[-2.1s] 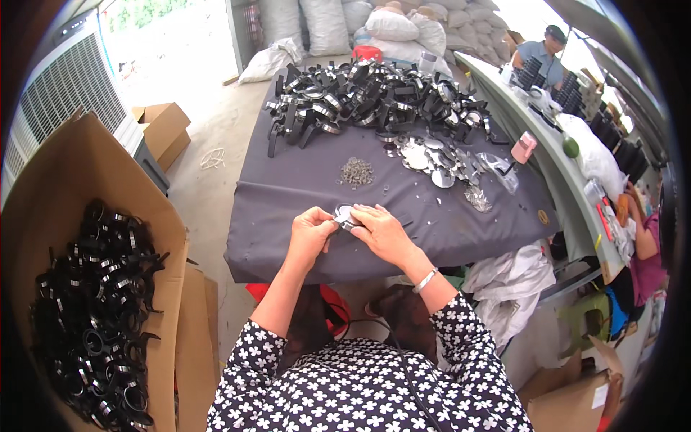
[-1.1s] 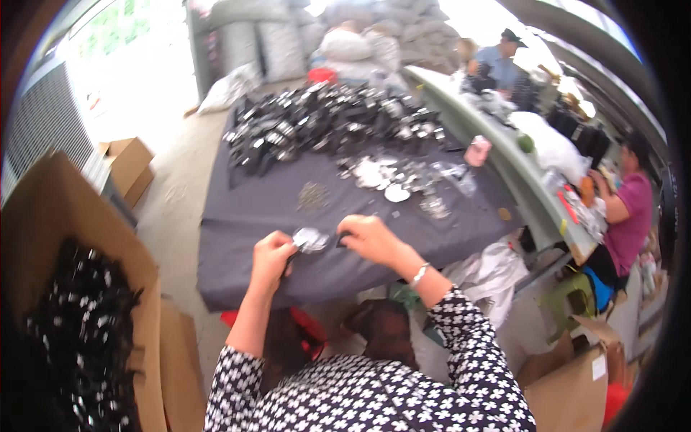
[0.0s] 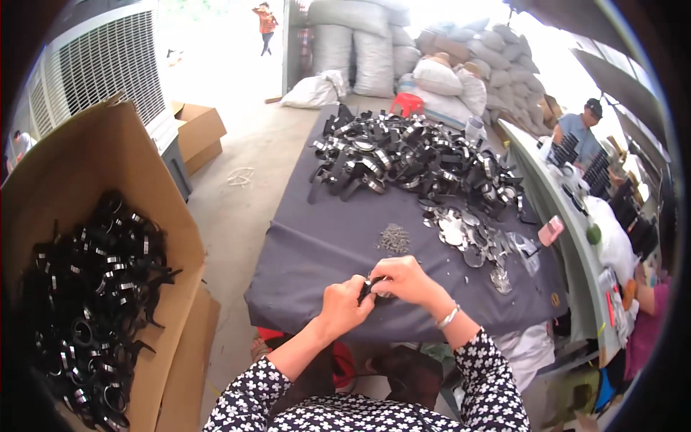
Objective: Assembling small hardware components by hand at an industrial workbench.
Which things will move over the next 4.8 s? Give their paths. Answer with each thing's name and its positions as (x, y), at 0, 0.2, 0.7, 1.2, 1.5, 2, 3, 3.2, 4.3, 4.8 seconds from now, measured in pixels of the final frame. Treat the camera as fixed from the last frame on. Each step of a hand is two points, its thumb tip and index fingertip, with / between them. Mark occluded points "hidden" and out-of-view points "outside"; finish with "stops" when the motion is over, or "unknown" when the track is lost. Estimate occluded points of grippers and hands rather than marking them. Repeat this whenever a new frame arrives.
black handled ring with chrome band: (377, 289) (376, 281) (373, 282) (392, 277) (383, 280) (385, 276) (386, 277) (387, 277) (376, 279) (430, 118)
small flat black tool: (371, 283) (368, 274) (374, 279) (448, 287) (447, 292) (447, 283) hidden hidden (443, 286) (444, 292)
left hand: (371, 293)/(362, 287) (369, 286)/(359, 280) (372, 289)/(362, 279) (382, 282)/(373, 275) (375, 285)/(367, 275) (376, 282)/(367, 274) (378, 282)/(370, 271) (378, 282)/(370, 271) (363, 281)/(366, 265) (431, 136)/(402, 118)
right hand: (375, 287)/(375, 279) (371, 281)/(370, 272) (373, 285)/(374, 277) (454, 286)/(458, 290) (455, 291)/(458, 289) (456, 281)/(459, 286) (459, 282)/(461, 280) (459, 283)/(462, 280) (450, 285)/(453, 289) (451, 291)/(454, 294)

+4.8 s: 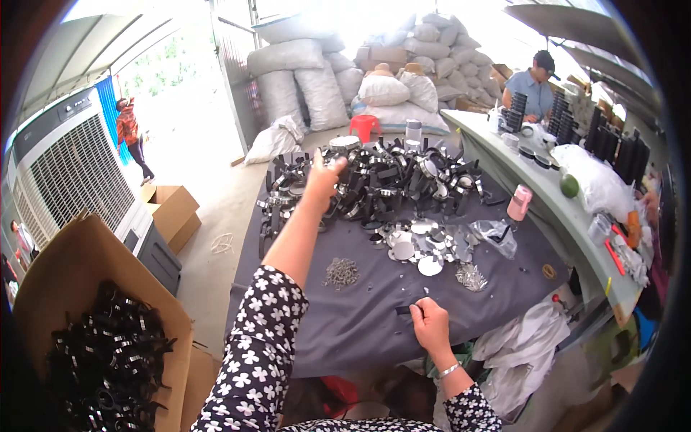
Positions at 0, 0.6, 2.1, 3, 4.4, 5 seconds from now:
black handled ring with chrome band: hidden hidden (137, 376) (342, 303) (341, 308) (336, 305)
left hand: (346, 163)/(321, 154) (275, 303)/(277, 294) (130, 371)/(132, 369) (332, 326)/(330, 315) (344, 321)/(339, 300) (335, 323)/(332, 300)
right hand: (413, 306)/(419, 308) (422, 300)/(428, 302) (424, 296)/(427, 290) (340, 332)/(347, 340) (425, 264)/(428, 264) (440, 236)/(443, 233)

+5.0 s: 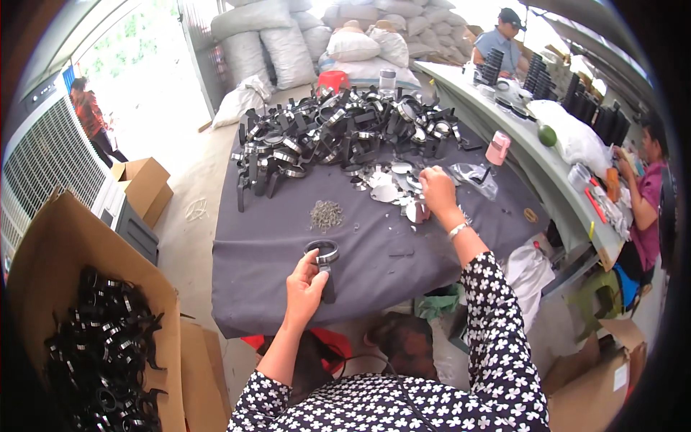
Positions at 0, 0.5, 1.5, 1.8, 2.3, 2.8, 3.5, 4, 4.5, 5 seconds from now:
black handled ring with chrome band: (322, 255) (329, 262) (317, 258) (327, 258) (323, 259) (322, 261) (316, 262) (321, 257) (307, 257) (329, 258)
left hand: (323, 274)/(316, 250) (334, 279)/(325, 256) (325, 276)/(315, 252) (329, 276)/(315, 250) (328, 276)/(308, 245) (329, 276)/(320, 252) (324, 271)/(320, 251) (330, 264)/(332, 248) (307, 262)/(311, 253) (321, 268)/(324, 261)
right hand: (419, 179)/(422, 177) (402, 174)/(407, 160) (372, 242)/(369, 234) (371, 240)/(370, 237) (330, 251)/(330, 248) (329, 263)/(329, 260) (324, 262)/(317, 259) (330, 257)/(326, 258) (352, 213)/(351, 217) (362, 228)/(362, 224)

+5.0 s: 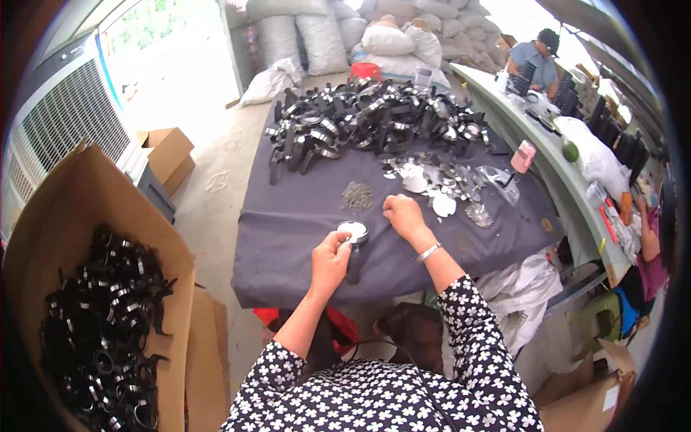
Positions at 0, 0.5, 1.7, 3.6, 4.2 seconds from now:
right hand: (383, 212)/(384, 208) (389, 227)/(388, 226) (352, 243)/(355, 242) (430, 200)/(430, 196) (452, 262)/(456, 263)

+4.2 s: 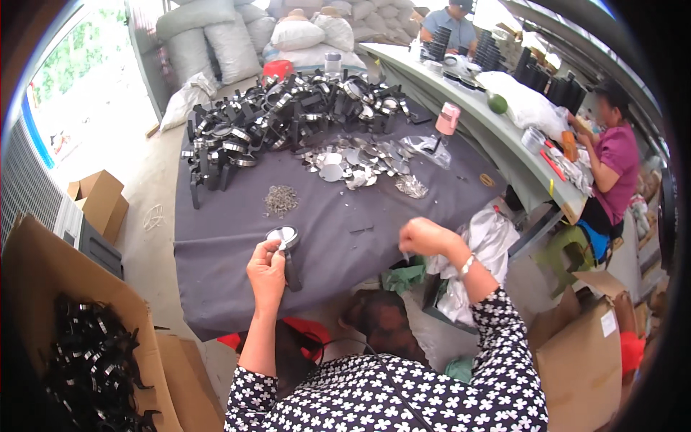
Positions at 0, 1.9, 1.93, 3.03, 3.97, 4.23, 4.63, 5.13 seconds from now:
small flat black tool: (362, 228) (362, 228) (362, 228) (362, 228) (355, 226) (353, 225) (346, 224) (284, 256)
left hand: (278, 252)/(280, 243) (278, 253)/(279, 242) (278, 253)/(279, 243) (277, 252)/(280, 242) (281, 253)/(284, 244) (280, 255)/(277, 242) (280, 258)/(277, 255) (280, 255)/(280, 257)
right hand: (401, 242)/(405, 242) (292, 241)/(292, 242) (291, 241)/(291, 243) (289, 246)/(291, 241) (300, 243)/(300, 230) (358, 228)/(359, 219) (349, 231)/(345, 221) (290, 259)/(289, 249)

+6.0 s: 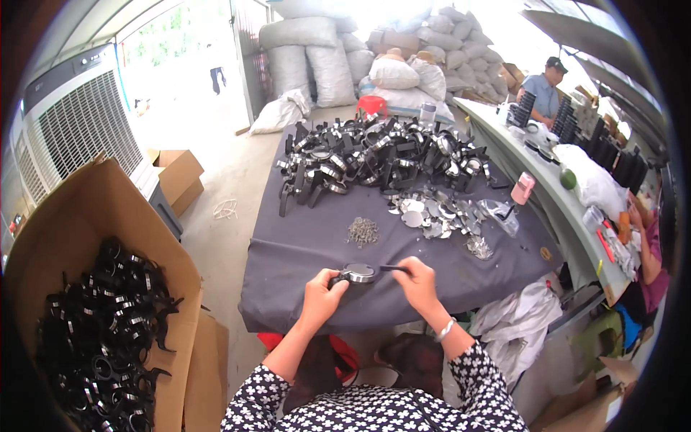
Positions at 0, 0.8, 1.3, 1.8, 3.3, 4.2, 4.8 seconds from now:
black handled ring with chrome band: hidden hidden hidden (87, 300) (368, 274) (373, 273) (359, 271)
small flat black tool: (393, 268) (420, 270) (425, 268) (450, 275) hidden hidden hidden
left hand: (345, 280)/(341, 276) (286, 269)/(284, 258) (104, 312)/(93, 305) (88, 293)/(84, 294) (374, 293)/(365, 273) (380, 297)/(374, 274) (370, 290)/(359, 266)
right hand: (392, 275)/(398, 273) (428, 268)/(429, 269) (434, 263)/(433, 255) (462, 268)/(468, 259) (394, 213)/(399, 204) (427, 194)/(434, 193) (427, 175)/(429, 177)

